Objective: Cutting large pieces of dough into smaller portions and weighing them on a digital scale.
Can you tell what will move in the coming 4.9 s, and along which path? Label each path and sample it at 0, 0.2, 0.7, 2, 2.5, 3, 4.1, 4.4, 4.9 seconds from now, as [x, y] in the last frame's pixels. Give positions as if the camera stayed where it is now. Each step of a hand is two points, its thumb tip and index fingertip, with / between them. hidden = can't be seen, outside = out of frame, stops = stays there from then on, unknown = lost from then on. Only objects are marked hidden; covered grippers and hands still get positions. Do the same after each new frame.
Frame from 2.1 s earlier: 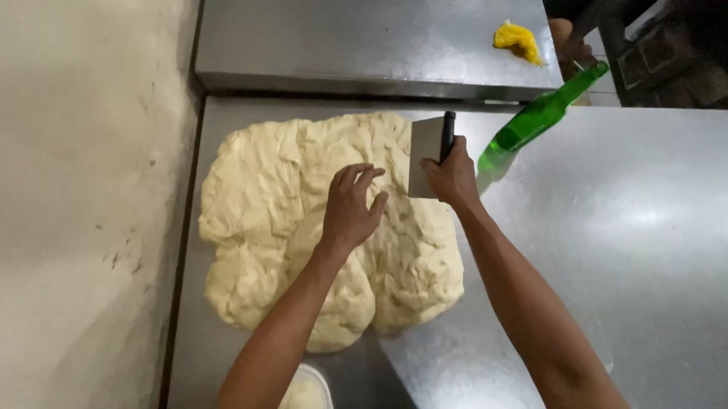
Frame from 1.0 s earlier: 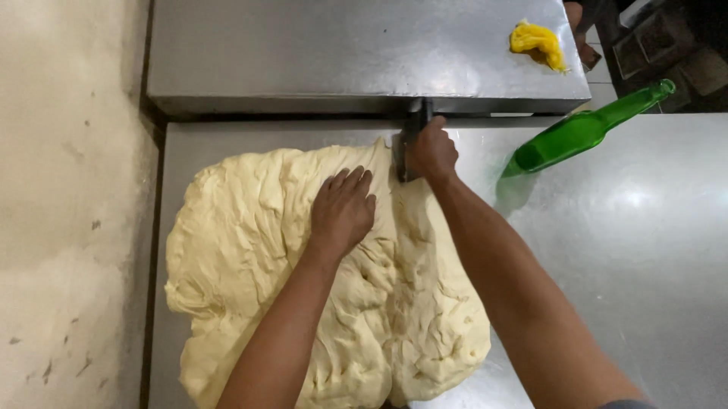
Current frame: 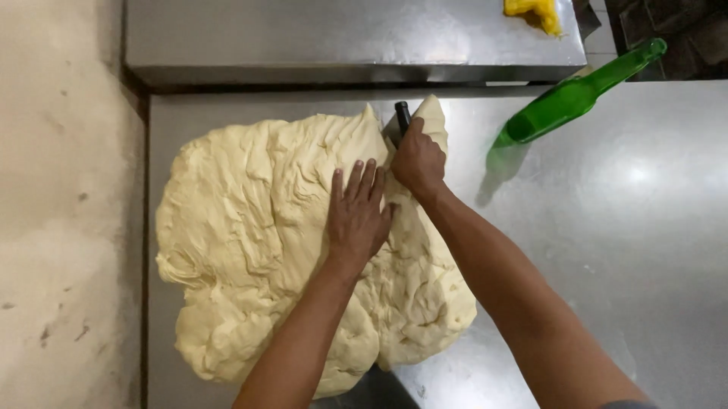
metal dough scraper with black handle: [400, 131] [438, 144] [423, 191] [461, 282] [473, 264] [447, 295] [427, 86] [429, 151] [562, 325]
long strip of dough: [438, 227] [438, 227] [438, 227] [438, 227] [438, 227] [438, 227] [464, 194] [470, 231] outside
left hand: [395, 207]/[379, 171] [382, 218]/[370, 182] [413, 230]/[403, 193] [428, 304]/[415, 265] [413, 320]/[411, 287] [421, 325]/[415, 292] [505, 296]/[471, 263] [504, 294]/[457, 258] outside
right hand: [399, 154]/[414, 134] [440, 151]/[461, 135] [405, 199]/[435, 191] [465, 287]/[487, 271] [473, 268]/[494, 255] [456, 304]/[466, 298] [431, 92]/[428, 78] [436, 157]/[427, 155] [586, 362]/[564, 355]

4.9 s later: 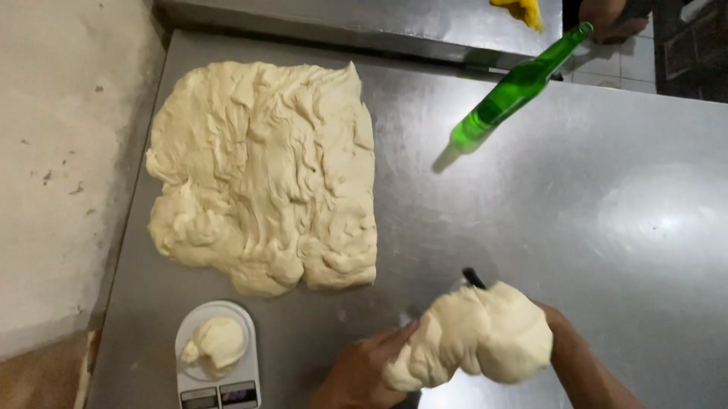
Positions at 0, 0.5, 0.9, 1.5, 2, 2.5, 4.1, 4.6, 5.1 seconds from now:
metal dough scraper with black handle: [475, 282] [582, 301] [390, 312] [318, 401] [318, 388] [335, 398] outside outside outside
long strip of dough: [472, 329] [450, 398] [449, 403] stops
small lump of dough: [216, 343] [216, 343] [216, 343] [216, 343] [216, 343] [216, 343] hidden outside outside
left hand: [412, 377]/[411, 322] outside/[347, 358] [320, 400]/[316, 370] [297, 402]/[297, 388] [198, 377]/[194, 368] outside/[288, 387] unknown
right hand: [485, 314]/[473, 310] [575, 298]/[592, 299] [378, 308]/[396, 302] [316, 408]/[334, 390] [308, 398]/[327, 381] [326, 402]/[342, 380] outside outside outside

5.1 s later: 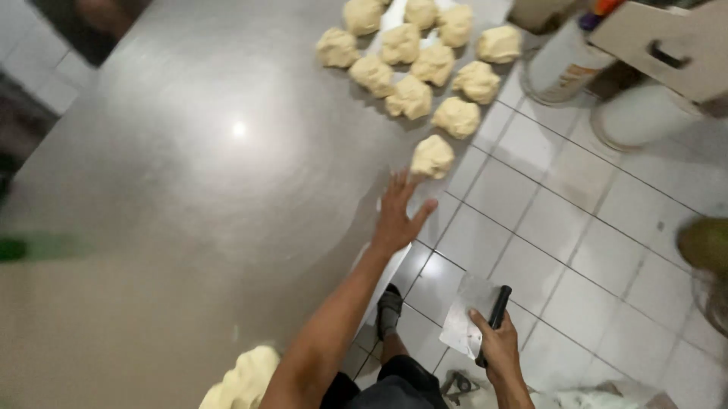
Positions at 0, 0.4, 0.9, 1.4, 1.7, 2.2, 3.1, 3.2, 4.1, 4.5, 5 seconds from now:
metal dough scraper with black handle: [474, 319] [281, 398] outside outside outside outside outside outside outside outside outside
long strip of dough: [241, 383] [241, 383] [240, 388] outside stops
left hand: [432, 204]/[416, 177] outside outside outside outside outside outside outside outside outside outside
right hand: [469, 310]/[476, 307] outside/[284, 375] outside outside outside outside outside outside outside outside outside

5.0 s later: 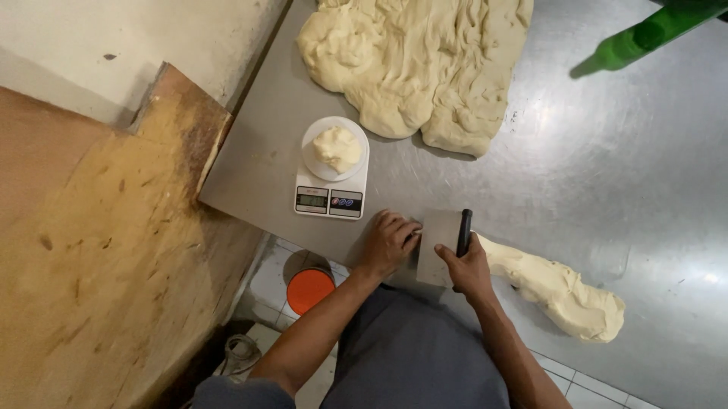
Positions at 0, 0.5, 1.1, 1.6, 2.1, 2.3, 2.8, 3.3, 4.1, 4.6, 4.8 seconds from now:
metal dough scraper with black handle: [444, 248] [428, 224] [362, 173] [446, 163] [454, 232] [445, 224] [370, 183] [363, 168] [470, 229] [452, 231] [408, 208]
left hand: [416, 237]/[417, 226] [351, 182]/[343, 162] [341, 172]/[340, 162] [422, 243]/[423, 222] [422, 249]/[428, 240] [400, 233]/[404, 219] [337, 174]/[334, 162] [380, 216]/[382, 208] [435, 250]/[437, 242] [344, 176]/[334, 170] [337, 178]/[333, 173]
right hand: [438, 246]/[451, 241] [421, 226]/[439, 222] [358, 180]/[377, 170] [435, 161]/[448, 152] [446, 230]/[458, 219] [438, 224]/[448, 215] [371, 189]/[388, 176] [364, 176]/[378, 161] [463, 227]/[474, 216] [445, 228]/[456, 217] [404, 211]/[419, 201]

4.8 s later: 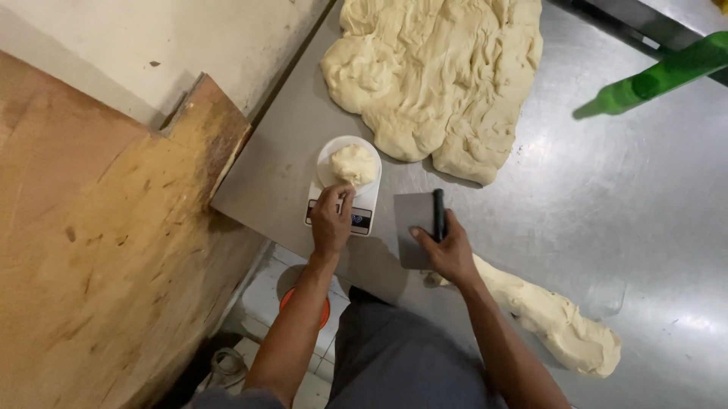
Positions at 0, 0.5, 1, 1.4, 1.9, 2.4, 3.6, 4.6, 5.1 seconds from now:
metal dough scraper with black handle: [420, 228] [395, 193] [497, 239] [478, 252] [451, 248] [589, 332] outside [478, 263] [467, 260]
small lump of dough: [353, 165] [353, 165] [353, 165] [353, 165] [362, 166] [424, 174] outside hidden hidden
small lump of dough: hidden hidden hidden hidden hidden hidden hidden [451, 260] [367, 170]
left hand: [353, 194]/[348, 189] [418, 251]/[416, 245] [441, 276]/[447, 265] [375, 219]/[364, 208] [385, 188]/[361, 147] [457, 181]/[446, 171] outside [452, 278]/[464, 249] [381, 186]/[369, 151]
right hand: [416, 230]/[430, 222] [395, 195]/[409, 190] [489, 235]/[501, 230] [473, 248]/[482, 241] [452, 243]/[463, 238] [598, 327]/[596, 318] outside [473, 264]/[495, 259] [461, 254]/[479, 256]

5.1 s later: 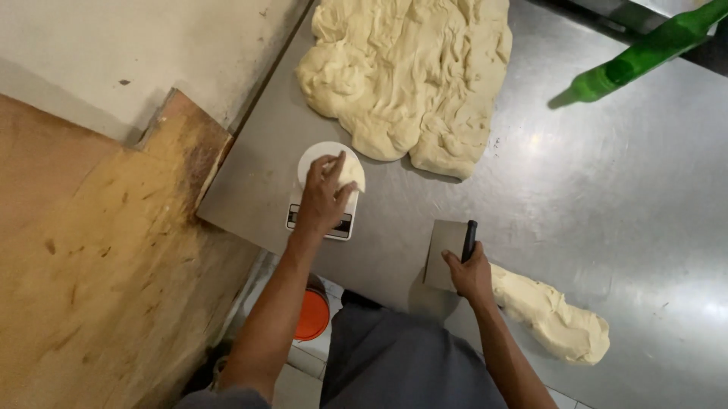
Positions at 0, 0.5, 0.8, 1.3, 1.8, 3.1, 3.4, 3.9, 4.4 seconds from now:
metal dough scraper with black handle: [452, 256] [485, 266] [482, 287] [459, 284] [435, 266] [459, 275] [478, 270] [488, 281] [598, 351]
small lump of dough: [348, 174] [332, 165] [332, 165] [332, 165] [332, 165] [332, 165] [332, 165] [335, 158] hidden
left hand: [360, 188]/[346, 155] [453, 278]/[451, 262] [447, 282]/[439, 272] [436, 274]/[431, 269] [403, 240]/[399, 234] [414, 250]/[411, 248] [441, 280]/[443, 266] [352, 169]/[337, 146] unknown
right hand: [445, 250]/[464, 252] [480, 264]/[484, 254] [476, 288]/[492, 278] [456, 283]/[472, 273] [429, 266]/[449, 265] [454, 273]/[468, 272] [472, 267]/[484, 266] [486, 279]/[496, 276] [608, 351]/[605, 348]

